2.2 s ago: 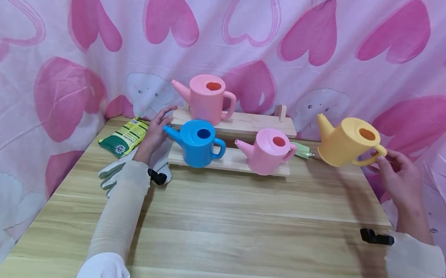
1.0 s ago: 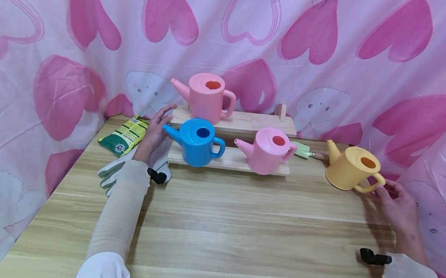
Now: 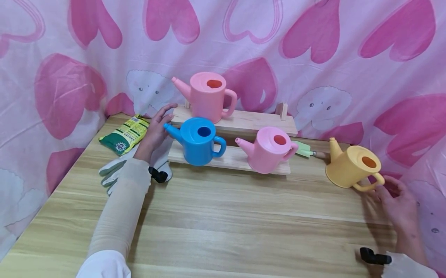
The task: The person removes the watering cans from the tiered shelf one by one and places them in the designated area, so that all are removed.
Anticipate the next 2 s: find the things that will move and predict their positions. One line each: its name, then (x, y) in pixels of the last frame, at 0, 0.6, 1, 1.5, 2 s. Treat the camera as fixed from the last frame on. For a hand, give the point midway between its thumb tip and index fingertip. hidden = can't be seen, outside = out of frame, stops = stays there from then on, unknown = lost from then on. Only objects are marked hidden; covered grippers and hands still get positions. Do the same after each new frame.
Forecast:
right hand: (385, 181) (361, 141) (305, 109) (259, 95) (236, 96)

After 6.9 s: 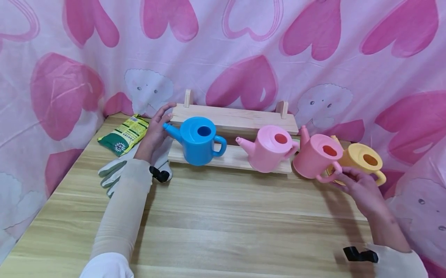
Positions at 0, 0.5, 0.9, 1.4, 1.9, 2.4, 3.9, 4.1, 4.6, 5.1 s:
light pink watering can: (270, 148) (270, 148) (270, 148) (270, 148) (270, 148) (270, 148) (270, 150) (270, 150) (276, 149) (305, 165)
right hand: (335, 172) (331, 173) (330, 173) (337, 169) (337, 156) (306, 147) (293, 151) (293, 152) (303, 154) (334, 174)

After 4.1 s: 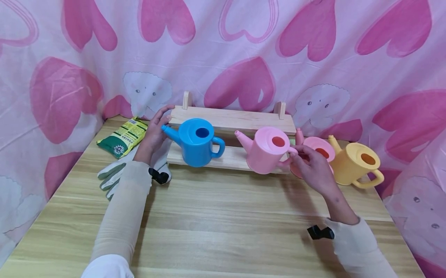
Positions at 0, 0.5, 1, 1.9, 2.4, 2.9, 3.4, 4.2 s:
light pink watering can: (268, 151) (274, 150) (302, 165) (373, 195) (377, 199) (365, 197) (361, 195) (360, 194)
right hand: (291, 153) (300, 154) (331, 173) (415, 216) (416, 220) (396, 213) (396, 212) (395, 206)

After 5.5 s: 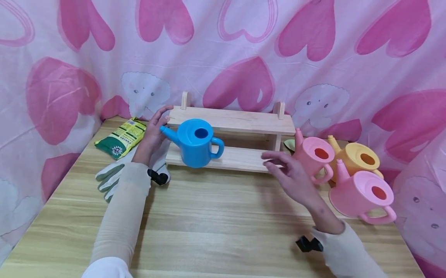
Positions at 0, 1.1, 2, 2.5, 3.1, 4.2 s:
blue watering can: (195, 143) (195, 143) (197, 142) (213, 141) (253, 156) (313, 191)
right hand: (265, 161) (219, 143) (221, 146) (238, 148) (280, 166) (344, 206)

